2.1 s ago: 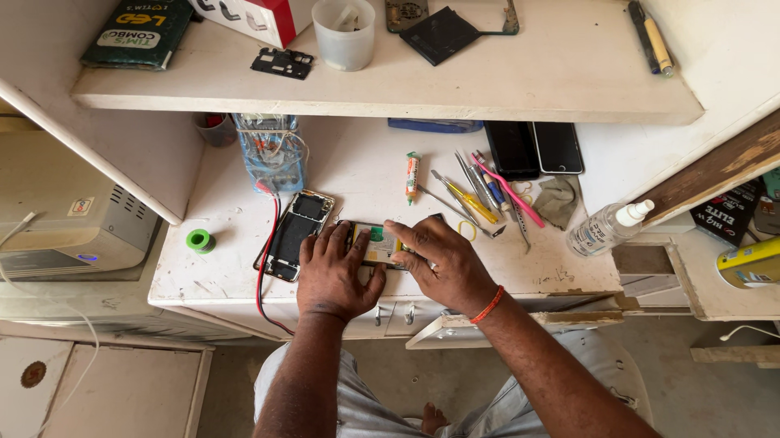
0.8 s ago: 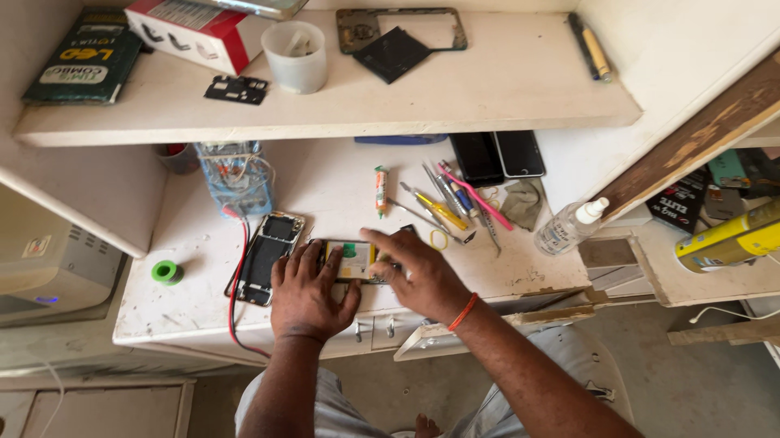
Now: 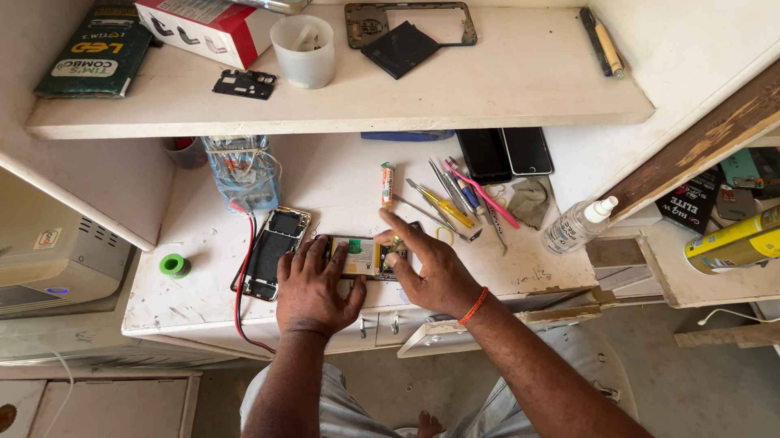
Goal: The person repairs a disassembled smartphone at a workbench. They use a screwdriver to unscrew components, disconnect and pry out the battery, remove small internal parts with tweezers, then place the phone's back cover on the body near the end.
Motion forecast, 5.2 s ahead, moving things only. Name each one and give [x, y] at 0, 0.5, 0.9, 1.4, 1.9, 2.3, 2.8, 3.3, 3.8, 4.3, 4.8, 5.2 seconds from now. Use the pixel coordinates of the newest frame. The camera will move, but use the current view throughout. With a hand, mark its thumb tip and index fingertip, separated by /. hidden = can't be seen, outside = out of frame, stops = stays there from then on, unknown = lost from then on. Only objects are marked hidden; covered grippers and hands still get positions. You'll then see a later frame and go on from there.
green-handled precision screwdriver: [397, 245] [396, 245] [409, 231] [397, 229] [396, 229] [390, 238] [385, 240] [384, 240] [378, 245] [370, 248] [391, 318] [374, 271]
right hand: [386, 261]/[382, 214] [391, 257]/[388, 208] [403, 239]/[405, 194] [390, 240]/[390, 196] [390, 241]/[385, 197] [388, 248]/[375, 209] [379, 246]/[367, 212] [383, 249]/[365, 213] [369, 255]/[359, 214] [389, 249]/[368, 213] [365, 288]/[362, 261] [371, 283]/[390, 281]

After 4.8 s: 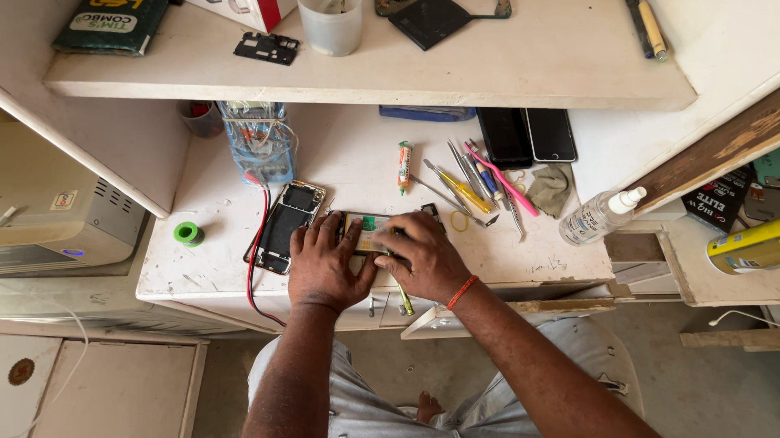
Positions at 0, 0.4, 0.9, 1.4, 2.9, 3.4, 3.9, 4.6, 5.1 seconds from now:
green-handled precision screwdriver: [403, 296] [389, 248] [388, 249] [399, 253] [446, 210] [427, 208] [422, 213] [416, 214] [405, 212]
right hand: [379, 264]/[377, 237] [385, 260]/[405, 260] [390, 260]/[408, 255] [405, 264]/[409, 256] [419, 216]/[419, 209] [411, 223]/[446, 181] [407, 228]/[435, 191] [406, 228]/[429, 192] [400, 224]/[409, 183]

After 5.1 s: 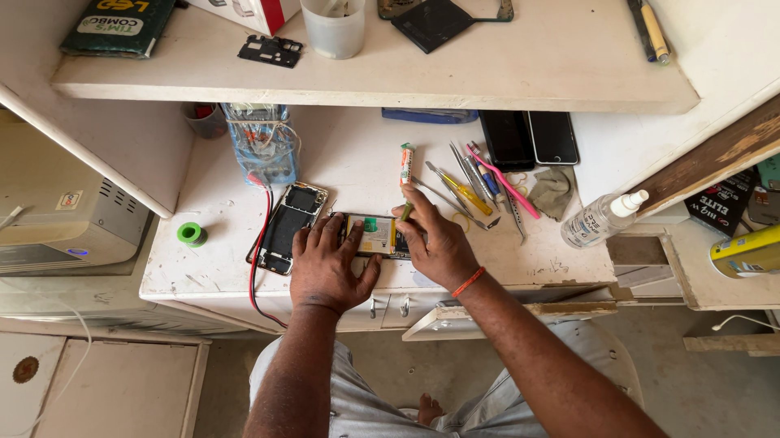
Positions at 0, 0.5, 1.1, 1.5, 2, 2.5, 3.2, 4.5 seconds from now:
green-handled precision screwdriver: [406, 214] [403, 204] [404, 205] [407, 205] [407, 211] [407, 206] [411, 204] [420, 202]
right hand: [401, 226]/[410, 185] [390, 218]/[393, 186] [402, 217]/[398, 188] [400, 217]/[401, 184] [397, 217]/[396, 187] [403, 218]/[399, 178] [405, 215]/[403, 175] [410, 213]/[411, 170]

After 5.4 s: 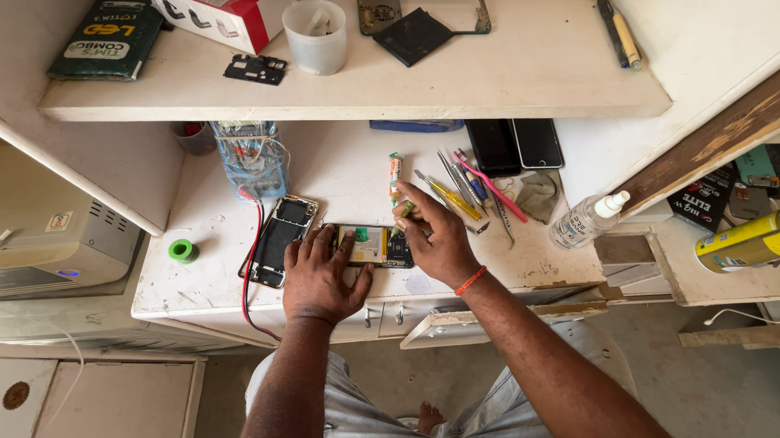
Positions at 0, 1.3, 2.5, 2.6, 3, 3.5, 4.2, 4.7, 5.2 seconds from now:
green-handled precision screwdriver: [406, 211] [423, 219] [419, 224] [419, 224] [423, 226] [419, 224] [417, 229] [429, 227] [424, 226]
right hand: [399, 223]/[397, 181] [416, 229]/[416, 192] [406, 229]/[405, 194] [410, 231]/[405, 191] [406, 236]/[410, 195] [415, 227]/[409, 193] [415, 225]/[410, 189] [428, 233]/[433, 194] [427, 226]/[429, 187]

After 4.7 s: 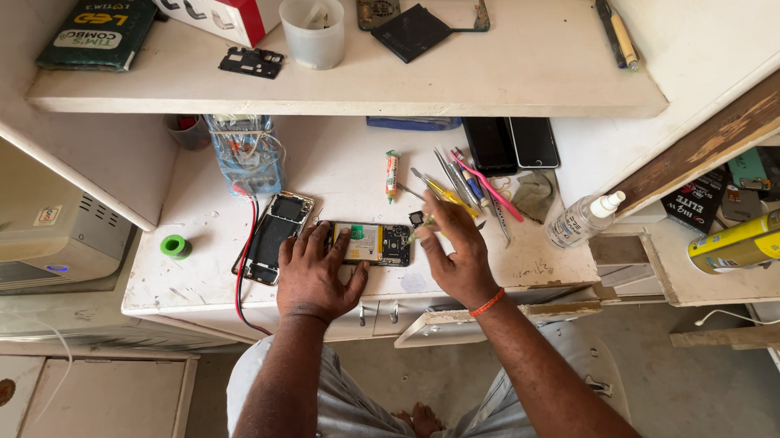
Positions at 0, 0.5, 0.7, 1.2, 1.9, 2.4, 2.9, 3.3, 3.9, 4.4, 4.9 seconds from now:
green-handled precision screwdriver: [424, 225] [420, 224] [422, 224] [419, 221] [420, 222] [420, 223] [431, 219] [442, 212] [430, 213] [420, 214] [418, 209]
right hand: [423, 231]/[429, 192] [422, 224]/[424, 185] [416, 230]/[419, 192] [415, 223]/[417, 186] [419, 222]/[419, 184] [412, 227]/[417, 187] [428, 225]/[439, 183] [440, 216]/[451, 178] [429, 218]/[434, 178] [407, 217]/[405, 187] [408, 219]/[409, 180]

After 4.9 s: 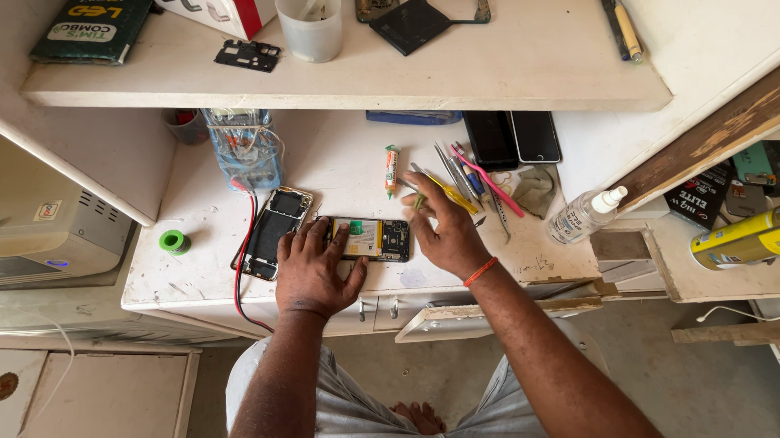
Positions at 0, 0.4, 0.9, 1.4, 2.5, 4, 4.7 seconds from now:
right hand: [407, 214]/[409, 174] [420, 215]/[420, 173] [422, 216]/[428, 179] [417, 211]/[418, 176] [424, 206]/[422, 169] stops

